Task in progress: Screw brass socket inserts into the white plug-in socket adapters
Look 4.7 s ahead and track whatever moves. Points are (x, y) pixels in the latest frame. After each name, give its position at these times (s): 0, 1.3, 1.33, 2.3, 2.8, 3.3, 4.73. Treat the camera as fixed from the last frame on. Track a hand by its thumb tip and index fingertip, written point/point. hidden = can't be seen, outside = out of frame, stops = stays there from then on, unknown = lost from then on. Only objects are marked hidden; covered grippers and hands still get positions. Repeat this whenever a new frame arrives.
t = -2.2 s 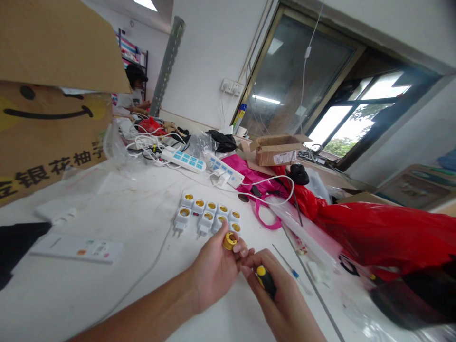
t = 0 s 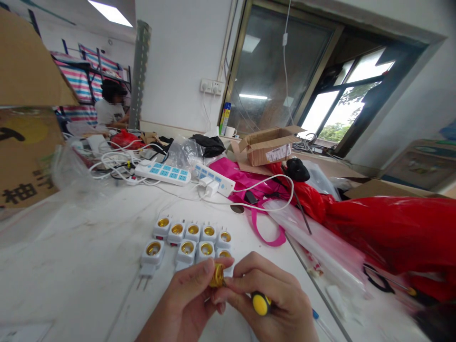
brass threaded socket insert: (217, 276) (219, 280) (219, 280) (219, 277) (216, 276) (231, 301) outside
black and yellow screwdriver: (261, 304) (249, 312) (249, 312) (250, 312) (307, 288) outside (248, 294)
white plug-in socket adapter: (264, 335) (264, 335) (264, 335) (264, 335) (264, 335) (268, 312) (228, 246)
left hand: (215, 261)/(229, 262) (220, 264)/(230, 265) (220, 264)/(231, 265) (218, 264)/(233, 269) (215, 259)/(229, 265) (253, 314)/(246, 295) outside
right hand: (216, 298)/(222, 296) (223, 288)/(227, 301) (223, 288)/(228, 302) (228, 288)/(228, 299) (263, 268)/(269, 267) (285, 334)/(274, 336) (238, 270)/(227, 263)

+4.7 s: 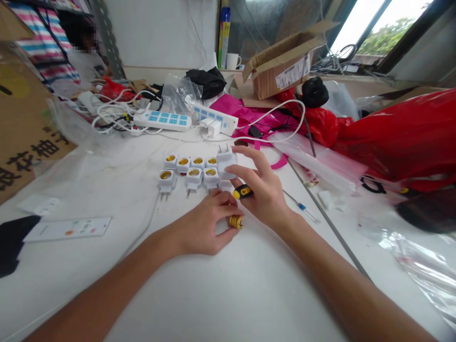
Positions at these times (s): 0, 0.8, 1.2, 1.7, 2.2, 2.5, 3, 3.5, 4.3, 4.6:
brass threaded socket insert: (235, 221) (224, 218) stops
black and yellow screwdriver: (244, 192) (244, 187) (232, 199) (235, 202) (242, 190) (243, 191) (240, 189) (253, 183) (244, 187) (260, 167)
white plug-in socket adapter: (227, 164) (228, 160) (221, 173) (211, 172) (216, 173) (211, 176) (213, 182) (220, 173) (214, 174) (233, 155)
left hand: (237, 229)/(246, 220) (228, 192)/(232, 185) (215, 170)/(220, 169) (199, 161)/(210, 159) (211, 170)/(214, 166) (206, 172)/(212, 168) (209, 167)/(214, 168) (200, 164)/(217, 168) (218, 178)/(216, 168) (219, 176)/(223, 169)
right hand: (236, 179)/(225, 174) (239, 175)/(227, 169) (238, 188)/(213, 179) (225, 192)/(212, 182) (218, 180)/(223, 162) (212, 186)/(220, 164) (213, 192)/(214, 170) (218, 180)/(223, 164) (216, 187)/(219, 160) (239, 158)/(233, 154)

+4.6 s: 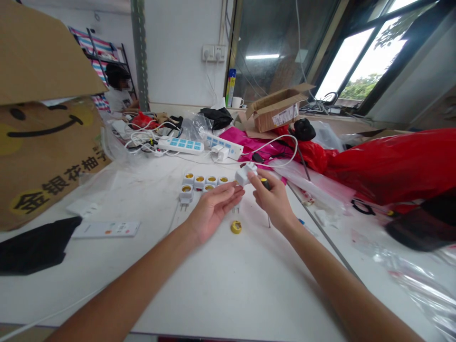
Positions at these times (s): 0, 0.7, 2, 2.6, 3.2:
black and yellow screwdriver: (265, 184) (264, 201) (254, 202) (250, 203) (256, 200)
white plug-in socket adapter: (246, 174) (239, 186) (236, 187) (230, 191) (220, 175)
left hand: (234, 190)/(237, 184) (233, 207)/(235, 191) (224, 186)/(234, 185) (226, 187)/(232, 183) (212, 175)/(209, 171)
right hand: (250, 177)/(244, 174) (242, 201)/(237, 178) (241, 194)/(235, 175) (234, 200)/(229, 181) (235, 196)/(237, 176)

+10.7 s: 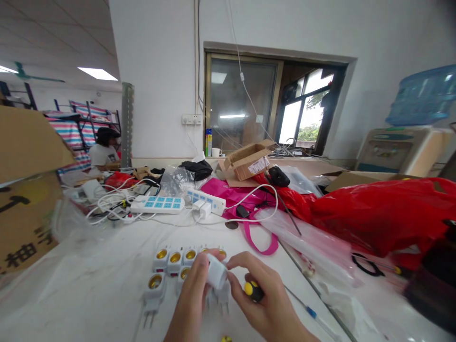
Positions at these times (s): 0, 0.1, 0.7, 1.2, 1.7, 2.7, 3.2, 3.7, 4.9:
black and yellow screwdriver: (254, 291) (254, 291) (252, 306) (273, 308) (243, 278) (249, 267) (242, 284) (234, 291) (244, 286)
white plug-in socket adapter: (215, 272) (221, 278) (213, 272) (204, 262) (203, 260) (235, 279) (221, 292) (213, 292) (223, 275)
left hand: (211, 257)/(217, 255) (213, 259)/(219, 256) (205, 253)/(218, 256) (199, 245)/(204, 248) (217, 265)/(199, 231) (212, 268)/(227, 265) (210, 270)/(222, 264) (215, 278)/(219, 259) (207, 269)/(223, 261)
right hand: (232, 282)/(225, 266) (234, 283)/(227, 263) (230, 288)/(222, 270) (261, 299)/(252, 288) (231, 275)/(224, 262) (231, 282)/(228, 263) (226, 290)/(226, 270) (211, 308)/(214, 277) (218, 290)/(219, 268)

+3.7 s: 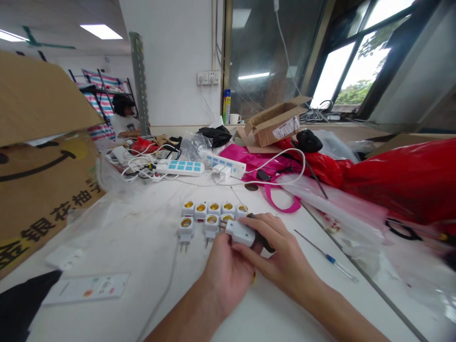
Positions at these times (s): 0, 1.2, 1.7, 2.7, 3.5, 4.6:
black and yellow screwdriver: (261, 233) (271, 230) (272, 233) (261, 230) (268, 231) (263, 229)
white plug-in socket adapter: (240, 233) (250, 220) (247, 229) (240, 231) (247, 229) (245, 223)
left hand: (239, 224)/(243, 210) (233, 217)/(249, 211) (230, 218)/(243, 213) (238, 221)/(241, 208) (231, 214)/(244, 212) (246, 224)/(249, 210)
right hand: (239, 243)/(240, 222) (246, 230)/(245, 215) (246, 241)/(253, 211) (247, 239)/(242, 219) (247, 240)/(250, 220) (244, 236)/(244, 213)

